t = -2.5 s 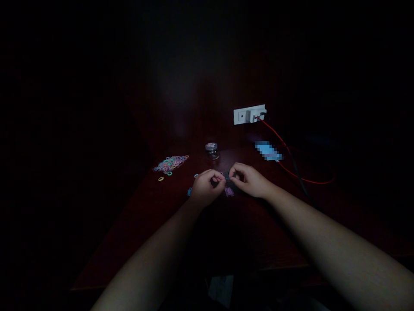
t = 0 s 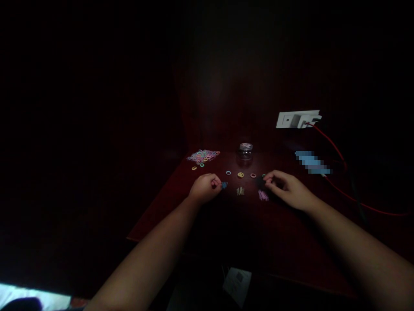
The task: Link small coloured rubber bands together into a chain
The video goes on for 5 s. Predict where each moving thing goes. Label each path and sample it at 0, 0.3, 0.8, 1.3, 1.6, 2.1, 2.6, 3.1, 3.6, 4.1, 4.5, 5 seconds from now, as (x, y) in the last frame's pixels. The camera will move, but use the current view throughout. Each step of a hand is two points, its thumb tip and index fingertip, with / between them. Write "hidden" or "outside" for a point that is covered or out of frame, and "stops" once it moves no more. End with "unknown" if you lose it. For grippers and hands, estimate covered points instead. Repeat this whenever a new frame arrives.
short chain of thin coloured bands: hidden hidden hidden hidden hidden hidden hidden (216, 160) (266, 177) (262, 181) stops
left hand: (219, 185)/(219, 186) (221, 189)/(221, 187) (218, 189)/(222, 183) (202, 172)/(201, 171) (199, 165)/(198, 166) (197, 163)/(197, 163) (197, 161)/(198, 161) (214, 162)/(214, 160) (262, 178)/(264, 173) (258, 181)/(260, 177) stops
right hand: (266, 184)/(264, 182) (266, 185)/(264, 182) (264, 186)/(263, 185) (265, 187)/(263, 185) (270, 182)/(269, 182) (278, 175)/(278, 176) (276, 175)/(276, 177) (268, 181)/(268, 180) (268, 179)/(269, 179) (265, 184)/(264, 183) stops

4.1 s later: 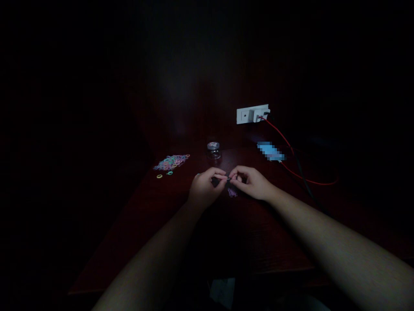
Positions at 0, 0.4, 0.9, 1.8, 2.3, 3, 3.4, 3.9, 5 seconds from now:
left hand: (225, 180)/(226, 175) (225, 180)/(225, 175) (225, 182)/(225, 176) (226, 182)/(227, 176) (223, 181)/(224, 176) (225, 181)/(225, 177) (228, 185)/(228, 182) (225, 182)/(225, 183) (224, 183)/(225, 185)

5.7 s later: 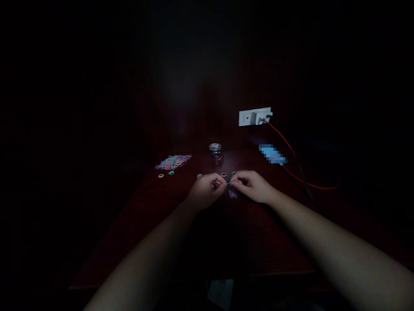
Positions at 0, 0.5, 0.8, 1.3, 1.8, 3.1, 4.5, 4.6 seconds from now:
short chain of thin coloured bands: (228, 183) (229, 182) (228, 183) (229, 182) (228, 183) (231, 183) (239, 171) (243, 167)
left hand: (226, 184)/(226, 186) (225, 185)/(226, 186) (226, 185)/(226, 186) (225, 185)/(226, 184) (225, 185)/(227, 183) (210, 189)/(214, 190) (203, 191)/(217, 192) (204, 191)/(217, 193)
right hand: (230, 184)/(231, 187) (233, 181)/(231, 184) (233, 183)/(231, 185) (231, 184)/(231, 186) (231, 185)/(231, 186) (233, 184)/(233, 187) (242, 171)/(240, 173) (247, 166)/(244, 168)

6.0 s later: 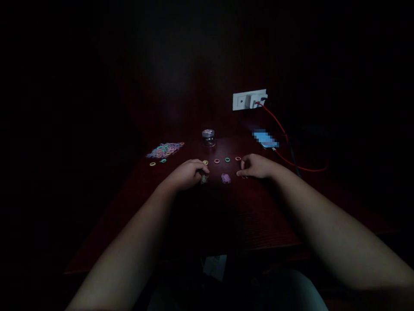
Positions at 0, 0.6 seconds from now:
left hand: (198, 174)/(210, 173) (197, 168)/(202, 167)

